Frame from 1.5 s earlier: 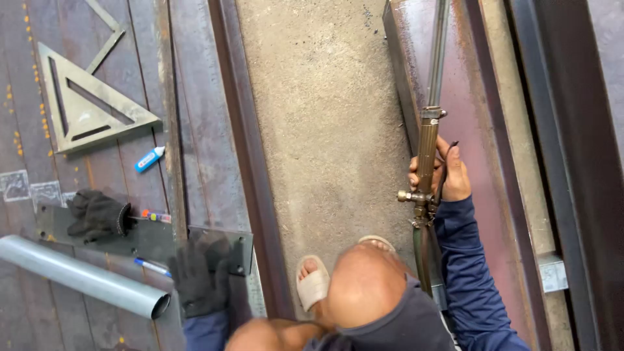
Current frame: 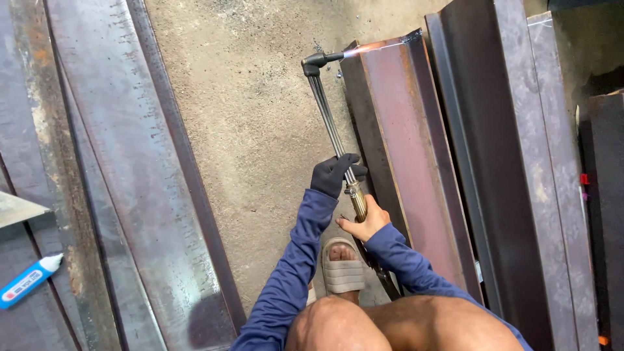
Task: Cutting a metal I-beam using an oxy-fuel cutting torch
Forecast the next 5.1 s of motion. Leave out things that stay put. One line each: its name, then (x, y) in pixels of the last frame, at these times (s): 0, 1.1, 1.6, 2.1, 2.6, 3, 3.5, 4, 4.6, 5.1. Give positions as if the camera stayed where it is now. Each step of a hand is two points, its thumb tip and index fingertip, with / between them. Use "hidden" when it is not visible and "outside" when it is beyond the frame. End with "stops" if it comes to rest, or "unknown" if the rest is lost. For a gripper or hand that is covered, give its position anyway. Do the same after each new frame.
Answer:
left hand: (355, 155)/(361, 159) (346, 140)/(363, 144) (353, 138)/(363, 138) stops
right hand: (339, 223)/(360, 209) (342, 200)/(361, 189) (344, 196)/(362, 182) stops

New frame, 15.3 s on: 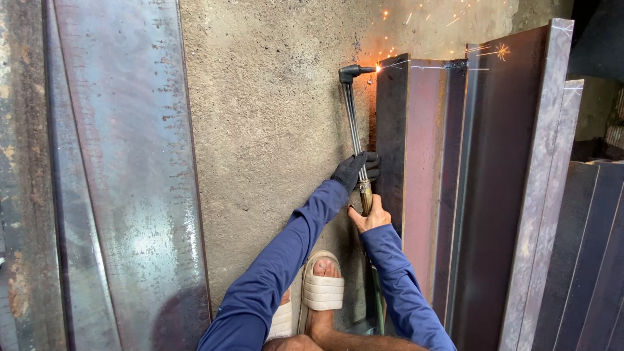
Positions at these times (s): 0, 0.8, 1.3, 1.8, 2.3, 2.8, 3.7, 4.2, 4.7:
left hand: (368, 151)/(376, 154) (370, 152)/(377, 156) (370, 150)/(377, 154) (370, 151)/(376, 154) (371, 151)/(377, 154) (371, 151)/(376, 153) (375, 151)/(379, 155) (380, 151)/(381, 155) (383, 151)/(383, 159)

